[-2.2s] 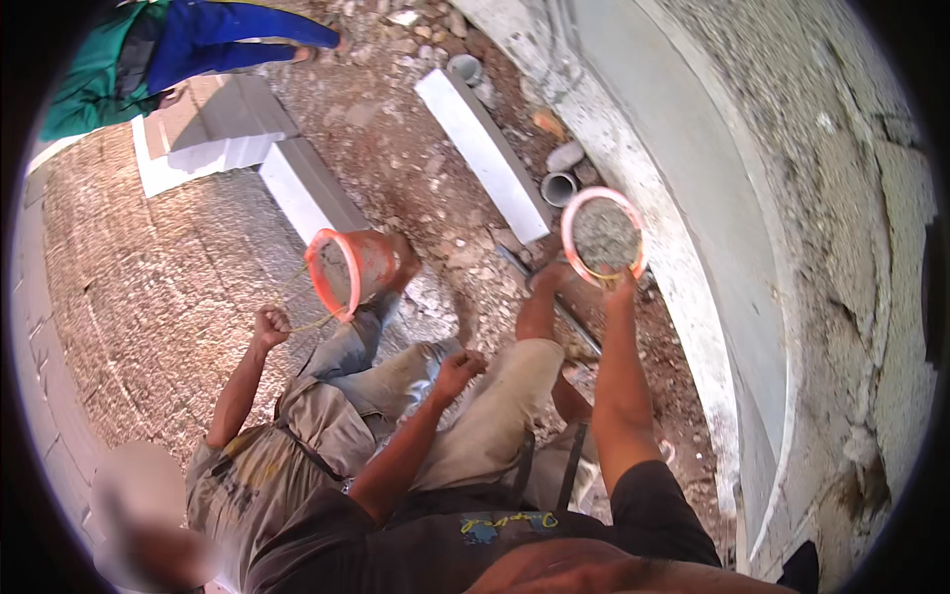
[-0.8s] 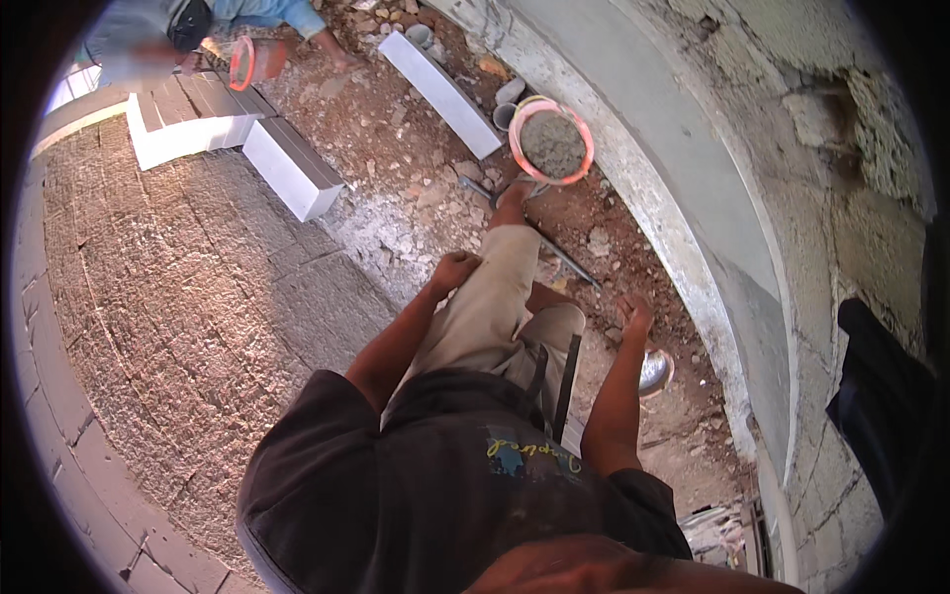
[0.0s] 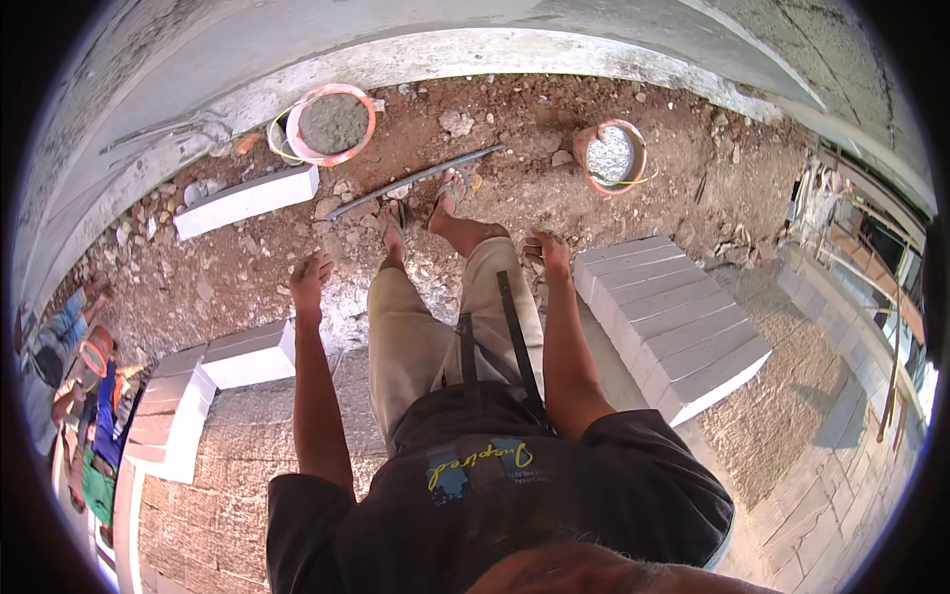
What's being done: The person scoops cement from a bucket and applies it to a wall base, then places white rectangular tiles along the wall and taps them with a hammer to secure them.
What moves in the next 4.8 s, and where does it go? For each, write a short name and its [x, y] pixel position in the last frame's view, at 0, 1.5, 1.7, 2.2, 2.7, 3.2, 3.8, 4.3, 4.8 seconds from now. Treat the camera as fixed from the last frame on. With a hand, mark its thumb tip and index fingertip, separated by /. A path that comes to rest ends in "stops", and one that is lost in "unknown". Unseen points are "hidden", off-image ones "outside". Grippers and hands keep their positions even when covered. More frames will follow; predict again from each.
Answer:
orange bucket of watery slurry: [612, 156] [540, 146] [468, 146] [404, 159] stops
wooden-handled trowel: [597, 135] [510, 129] [430, 147] [377, 177] [379, 180] [379, 180] [379, 180] [385, 167] [378, 184]
left hand: [314, 254]/[320, 250] [409, 394]/[408, 396] [401, 397]/[399, 398] [347, 367]/[355, 368] [331, 330]/[344, 340] [226, 339]/[224, 333] [221, 216]/[233, 206] [246, 183]/[242, 183] [245, 193]/[244, 175]
right hand: [536, 228]/[531, 227] [558, 152]/[561, 169] [490, 147]/[500, 165] [432, 160]/[437, 173] [416, 151]/[428, 146] [261, 287]/[279, 296] [417, 163]/[428, 173] [386, 179]/[407, 171] [393, 220]/[403, 222]

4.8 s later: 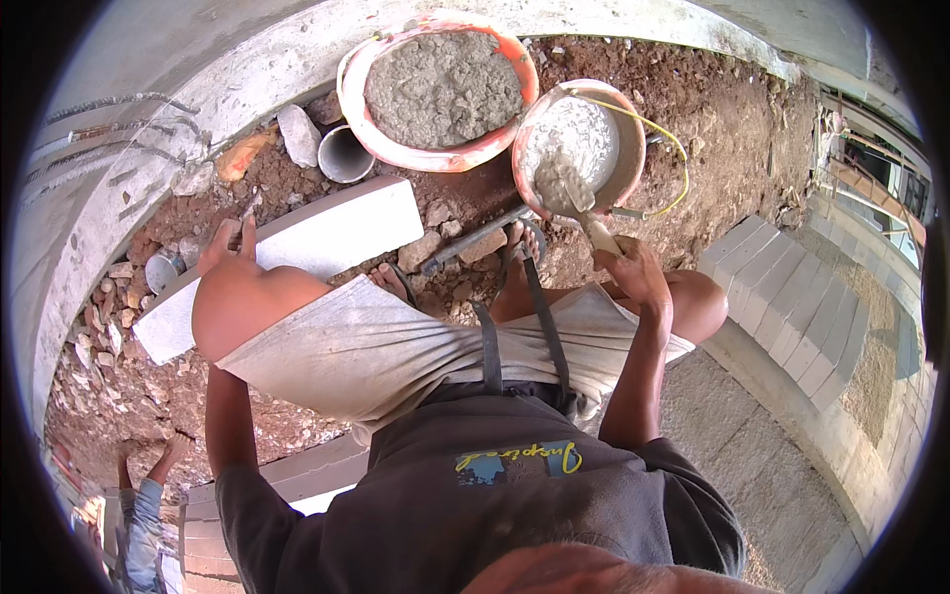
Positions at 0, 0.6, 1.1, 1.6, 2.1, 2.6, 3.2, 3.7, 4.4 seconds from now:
wooden-handled trowel: [573, 200] [513, 134] [255, 18] outside outside outside outside outside outside
left hand: [252, 254]/[243, 222] [254, 217]/[247, 220] [246, 212]/[240, 219] [242, 212]/[235, 222] [232, 214]/[228, 228] [231, 211]/[226, 227] stops
right hand: [601, 263]/[606, 263] [615, 227]/[596, 218] outside outside outside outside outside outside outside

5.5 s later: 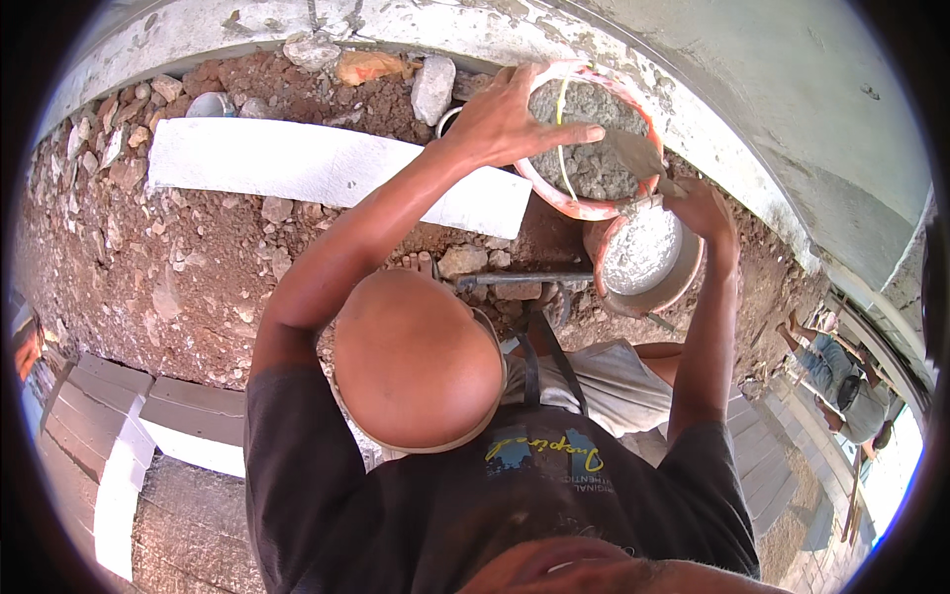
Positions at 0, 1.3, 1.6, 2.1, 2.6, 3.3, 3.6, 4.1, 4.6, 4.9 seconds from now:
pink bucket of cement: [589, 140] [579, 145] [573, 143] [576, 144] [579, 145] [576, 148] [575, 139] [575, 140] [562, 135] [559, 135]
wooden-handled trowel: [641, 159] [583, 216] [580, 212] [606, 170] outside [631, 151] [613, 187] [634, 187] [578, 181] [569, 186]
left hand: [578, 137]/[532, 73] [511, 168]/[497, 136] [515, 166]/[494, 126] [525, 160]/[497, 142] [528, 164]/[494, 138] [528, 165]/[499, 137] [530, 143]/[504, 122] [495, 128]/[502, 103] [478, 125]/[499, 95] [477, 122]/[498, 93]
right hand: [669, 198]/[670, 188] [568, 204]/[577, 230] [581, 207]/[578, 238] [634, 211]/[624, 221] [513, 28]/[519, 8] [660, 183]/[663, 170] [627, 227]/[640, 223] [655, 220]/[667, 205] [566, 199]/[578, 232] [559, 191]/[563, 226]

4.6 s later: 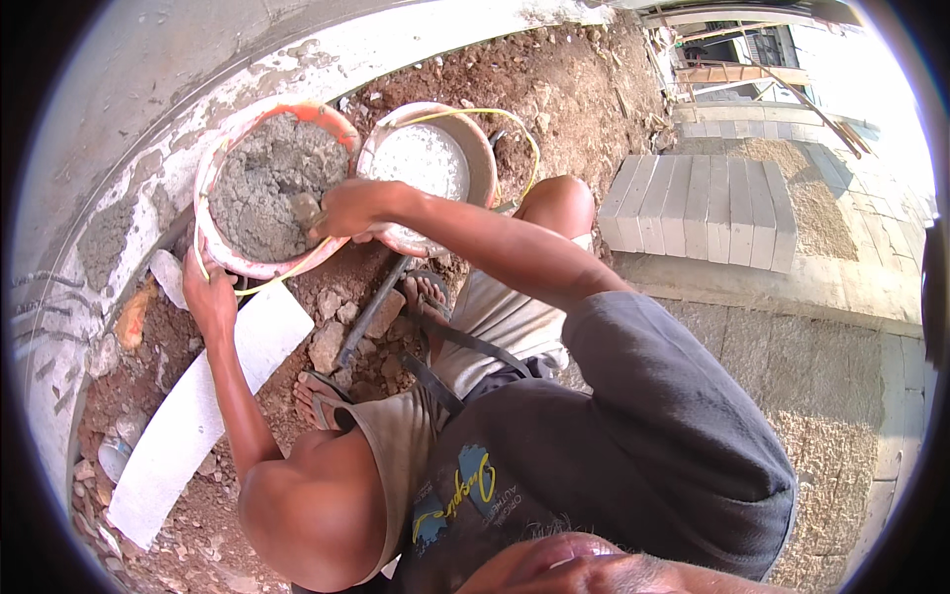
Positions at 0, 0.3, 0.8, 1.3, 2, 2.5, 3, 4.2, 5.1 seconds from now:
wooden-handled trowel: [306, 212] [301, 227] [294, 243] [302, 184] [136, 143] [324, 42] [302, 186] [302, 237] [277, 171]
left hand: [213, 271]/[202, 232] [211, 269]/[199, 233] [208, 275]/[197, 236] [223, 265]/[206, 242] [221, 256]/[203, 237] [230, 249]/[204, 235] [216, 169]/[218, 174] [204, 193]/[213, 185] [171, 217]/[207, 186]
right hand: [312, 236]/[354, 239] [297, 242]/[336, 253] [307, 244]/[320, 256] [342, 193]/[356, 184] [174, 110]/[156, 101] [430, 60]/[399, 35] [349, 196]/[340, 186] [289, 248]/[313, 240] [329, 161]/[326, 166]

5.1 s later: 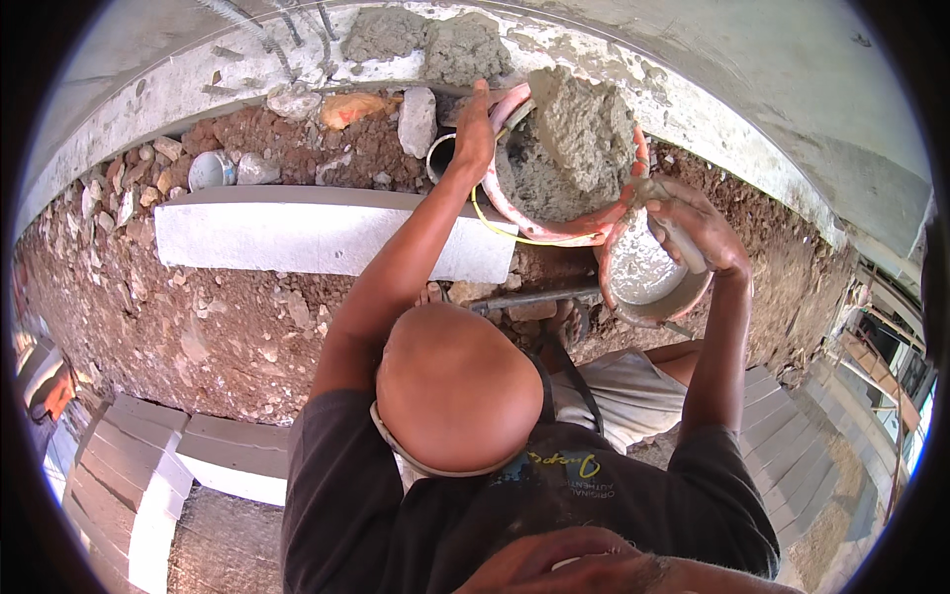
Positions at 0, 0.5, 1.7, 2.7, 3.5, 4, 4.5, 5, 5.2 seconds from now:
wooden-handled trowel: [603, 156] [633, 101] [587, 170] [538, 208] [616, 72] [663, 161] [568, 196] [570, 209] [585, 172]
left hand: [475, 82]/[516, 92] [505, 95]/[510, 100] [520, 127]/[507, 127] [494, 104]/[495, 109] [485, 102]/[488, 108] [495, 100]/[494, 105] [505, 98]/[506, 112] [503, 96]/[505, 100] [502, 93]/[511, 102]
right hand: [648, 196]/[633, 190] [649, 128]/[651, 102] [614, 210]/[619, 202] [523, 194]/[522, 205] [653, 107]/[654, 97] [695, 186]/[702, 179] [562, 203]/[583, 210] [590, 211]/[586, 243] [624, 203]/[611, 229]

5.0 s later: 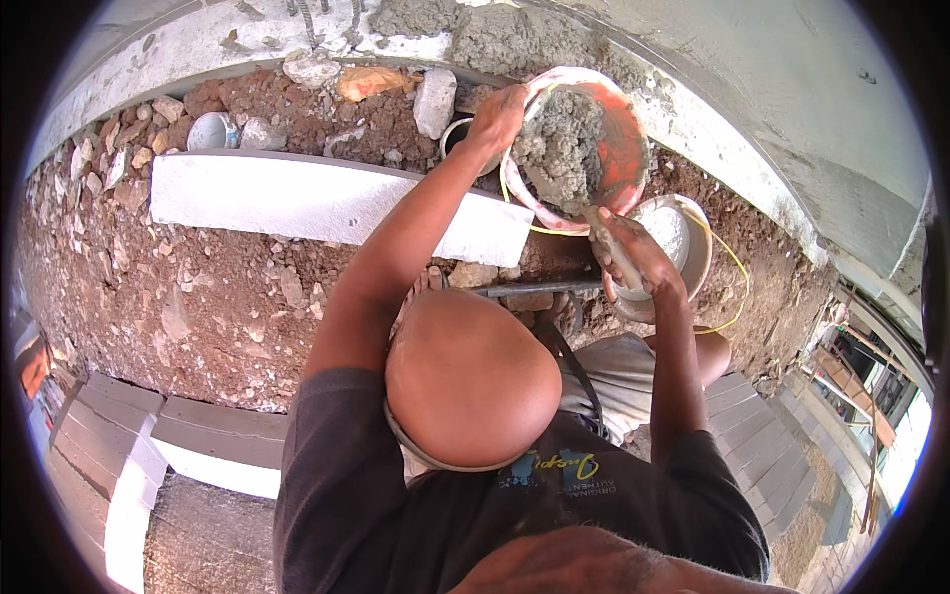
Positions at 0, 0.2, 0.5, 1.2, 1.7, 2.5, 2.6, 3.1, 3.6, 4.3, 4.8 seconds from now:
wooden-handled trowel: [583, 200] [602, 167] [530, 30] [448, 32] [459, 16] [551, 35] [583, 48] [673, 128] [620, 169] [584, 197] [563, 212]
left hand: [523, 87]/[521, 92] [522, 85]/[527, 95] [521, 81]/[527, 93] [259, 135]/[247, 146] [257, 133]/[248, 139] [252, 132]/[241, 141] [254, 132]/[242, 144] [267, 119]/[257, 130] [565, 89]/[541, 73] [564, 104]/[539, 83] [547, 94]/[542, 91]
right hand: [604, 204]/[596, 236] [638, 199]/[621, 223] [579, 75]/[590, 56] [444, 45]/[439, 74] [504, 39]/[532, 26] [584, 74]/[586, 48] [612, 82]/[615, 57] [717, 177]/[720, 149] [637, 209]/[652, 203] [580, 216]/[583, 197] [561, 209]/[561, 233]

